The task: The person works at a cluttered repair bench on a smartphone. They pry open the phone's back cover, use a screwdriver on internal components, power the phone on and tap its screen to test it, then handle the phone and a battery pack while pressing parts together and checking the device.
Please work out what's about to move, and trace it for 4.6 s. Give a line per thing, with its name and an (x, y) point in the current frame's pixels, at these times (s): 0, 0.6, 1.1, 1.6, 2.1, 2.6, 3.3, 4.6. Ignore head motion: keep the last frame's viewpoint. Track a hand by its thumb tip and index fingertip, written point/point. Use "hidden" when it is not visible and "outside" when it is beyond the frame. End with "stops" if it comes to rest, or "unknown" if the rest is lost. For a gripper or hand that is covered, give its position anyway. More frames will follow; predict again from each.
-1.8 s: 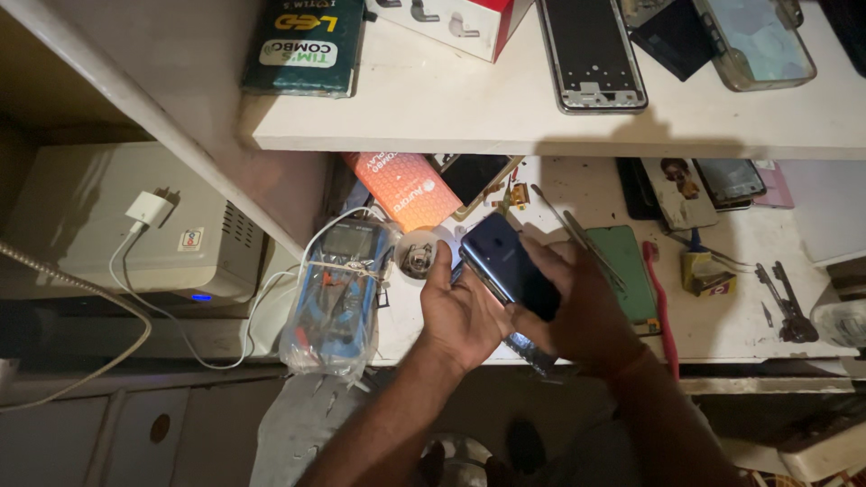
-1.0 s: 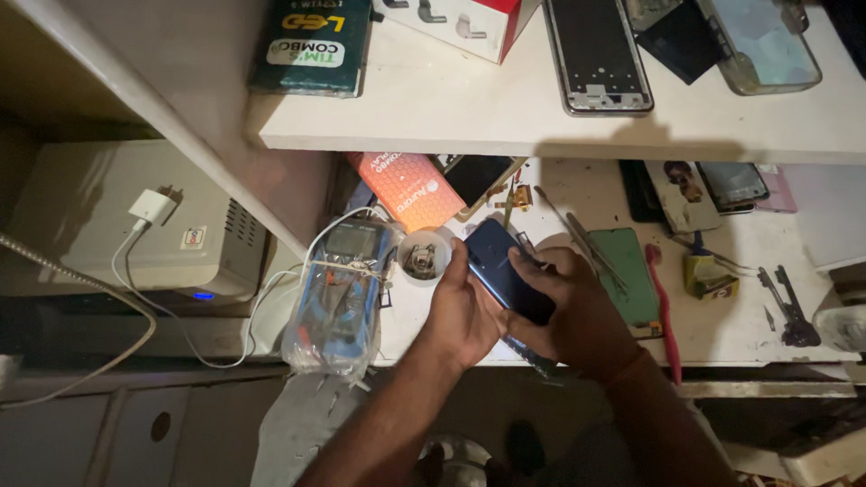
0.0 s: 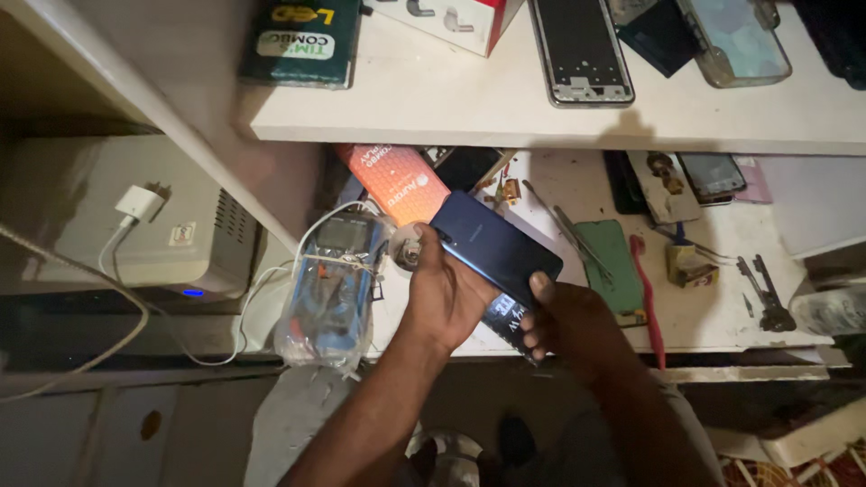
dark blue smartphone: (497, 249) (498, 246) (509, 240) (513, 236) (508, 243) (524, 250) (526, 270) (524, 267)
left hand: (418, 223)/(485, 209) (417, 223)/(480, 206) (484, 246)/(486, 206) (466, 231)/(488, 221) (454, 223)/(480, 232) (475, 245)/(494, 252) (467, 242)/(483, 241) (472, 247)/(485, 238)
right hand: (536, 280)/(533, 308) (534, 289)/(530, 317) (558, 280)/(555, 300) (564, 279)/(557, 293) (551, 283)/(548, 306) (588, 261)/(581, 263) (589, 255)/(581, 243) (581, 250)/(574, 240)

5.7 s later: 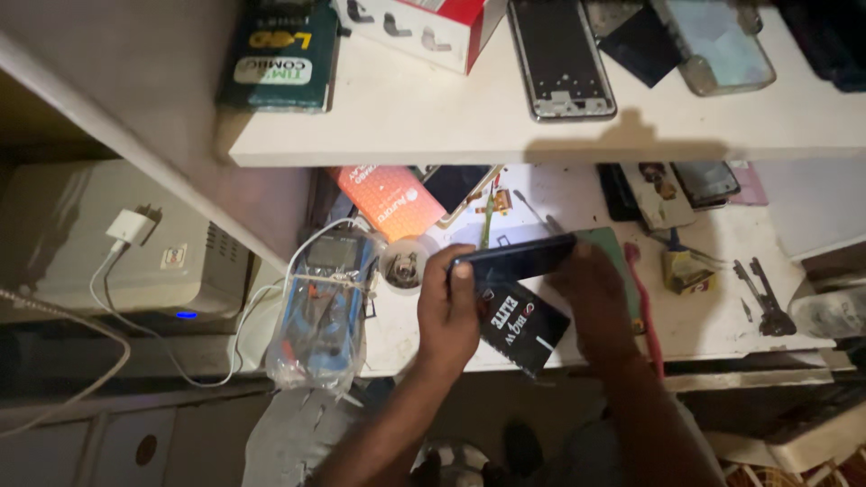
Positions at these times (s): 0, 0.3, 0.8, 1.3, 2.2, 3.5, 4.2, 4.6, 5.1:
dark blue smartphone: (517, 260) (539, 284) (532, 275) (513, 293) stops
left hand: (466, 268)/(473, 252) (519, 314)/(529, 293) (478, 281)/(469, 255) (471, 268)/(474, 257) (476, 263)/(480, 253) (483, 271)/(487, 266) (499, 282)/(504, 272) (485, 271)/(493, 254) (481, 266)/(488, 248)
right hand: (568, 256)/(565, 244) (597, 251)/(560, 253) (584, 260)/(572, 230) (536, 282)/(534, 261) (530, 280)/(524, 260) (553, 263)/(552, 262) (528, 273)/(526, 272) (536, 263)/(534, 256) (528, 248)/(520, 236)

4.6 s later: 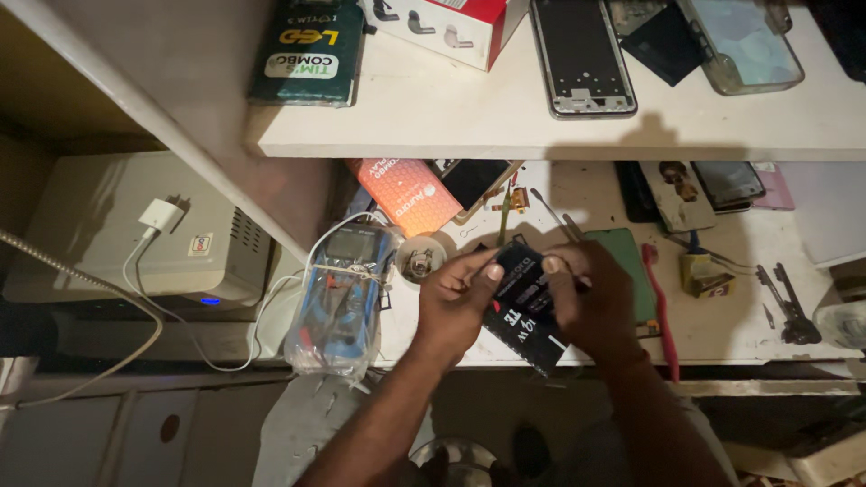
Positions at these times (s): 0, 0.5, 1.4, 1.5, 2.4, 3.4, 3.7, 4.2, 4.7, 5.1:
dark blue smartphone: (526, 284) (524, 287) (523, 288) (519, 292) (524, 300) (520, 305) (520, 295) (524, 294) (525, 284) (518, 271)
left hand: (499, 268)/(508, 252) (496, 263)/(503, 246) (508, 267)/(509, 257) (509, 265)/(508, 260) (503, 258)/(514, 251) (504, 260)/(513, 252) (512, 269)/(521, 258) (520, 275)/(524, 260) (527, 280)/(526, 259) (492, 272)/(491, 260)
right hand: (551, 262)/(549, 255) (543, 247)/(536, 234) (544, 266)/(550, 250) (539, 269)/(543, 252) (540, 261)/(537, 253) (538, 261)/(532, 253) (549, 257)/(542, 247) (545, 263)/(548, 251) (552, 258)/(548, 247) (567, 247)/(571, 228)

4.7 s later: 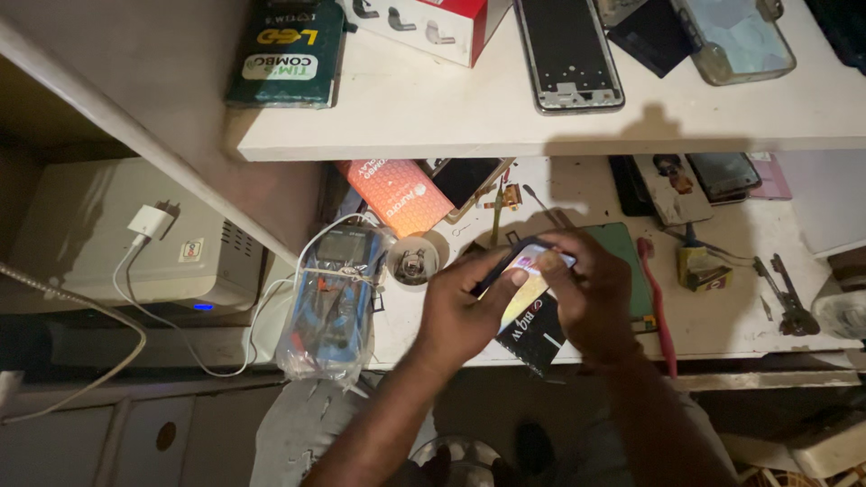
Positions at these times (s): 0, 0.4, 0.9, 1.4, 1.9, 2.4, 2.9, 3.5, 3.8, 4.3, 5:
left hand: (521, 278)/(520, 256) (486, 270)/(485, 258) (481, 273)/(481, 257) (483, 276)/(484, 259) (476, 265)/(479, 258) (477, 270)/(481, 259) (484, 278)/(487, 267) (484, 274)/(488, 261) (481, 275)/(486, 265) (479, 271)/(485, 267) (474, 265)/(482, 263)
right hand: (546, 255)/(542, 243) (561, 243)/(565, 224) (549, 269)/(551, 249) (542, 271)/(546, 255) (552, 261)/(552, 246) (535, 274)/(531, 259) (537, 272)/(536, 264) (528, 274)/(529, 267) (532, 276)/(527, 273) (526, 272)/(526, 270) (520, 268)/(517, 272)

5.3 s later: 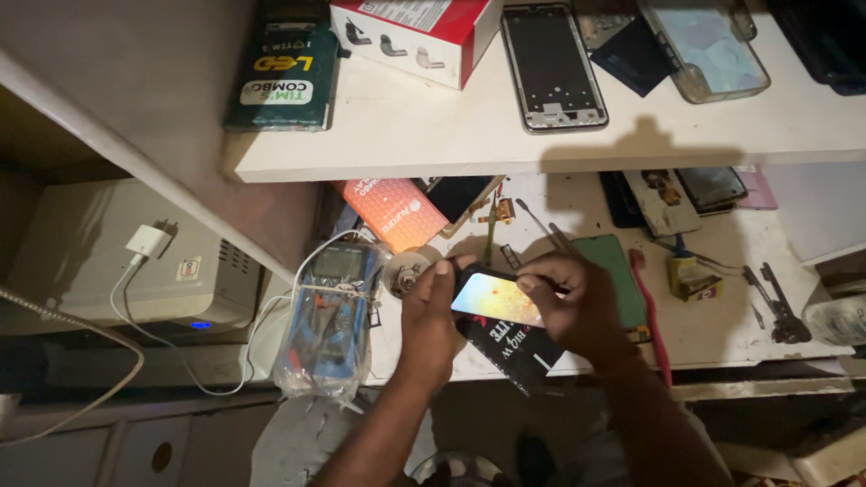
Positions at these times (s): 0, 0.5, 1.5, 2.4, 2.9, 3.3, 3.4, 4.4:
dark blue smartphone: (503, 299) (510, 283) (511, 304) (495, 314) (493, 314) (496, 299) (499, 286) (499, 303)
left hand: (445, 269)/(475, 267) (453, 273)/(474, 263) (481, 277)/(499, 275) (487, 262)/(497, 259) (489, 263)/(493, 260) (485, 270)/(486, 257) (498, 284)/(495, 262) (492, 277)/(491, 263)
right hand: (523, 279)/(524, 275) (540, 266)/(539, 260) (540, 258)/(522, 265) (518, 257)/(510, 262) (519, 261)/(509, 261) (525, 272)/(517, 262) (533, 271)/(529, 257) (509, 284)/(507, 266)

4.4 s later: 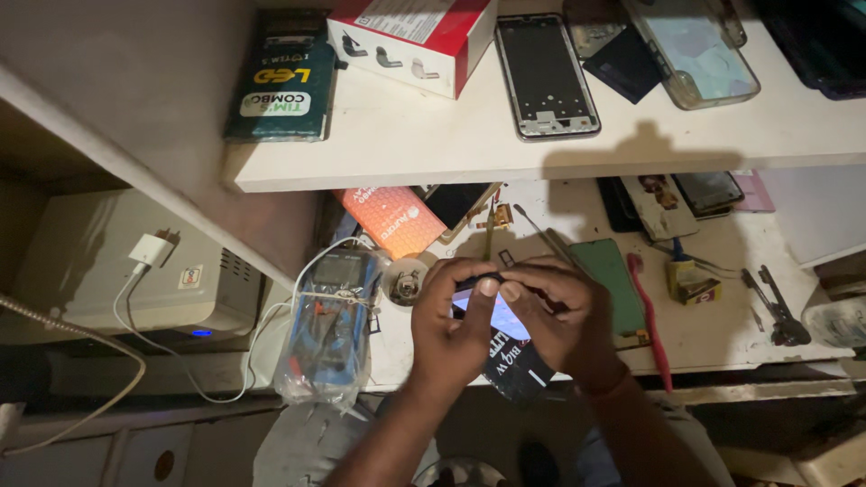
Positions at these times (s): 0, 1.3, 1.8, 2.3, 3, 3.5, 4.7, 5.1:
dark blue smartphone: (498, 308) (499, 297) (504, 304) (502, 305) (496, 295) (493, 300) (493, 290) (494, 301)
left hand: (491, 282)/(489, 268) (485, 292)/(473, 268) (493, 301)/(485, 282) (499, 301)/(488, 287) (479, 297)/(471, 278) (484, 303)/(476, 287) (474, 297)/(465, 283) (486, 300)/(477, 288)
right hand: (507, 289)/(505, 271) (516, 294)/(513, 279) (508, 301)/(505, 285) (510, 302)/(506, 290) (519, 298)/(520, 283) (515, 301)/(515, 288) (529, 293)/(534, 278) (513, 298)/(513, 284)

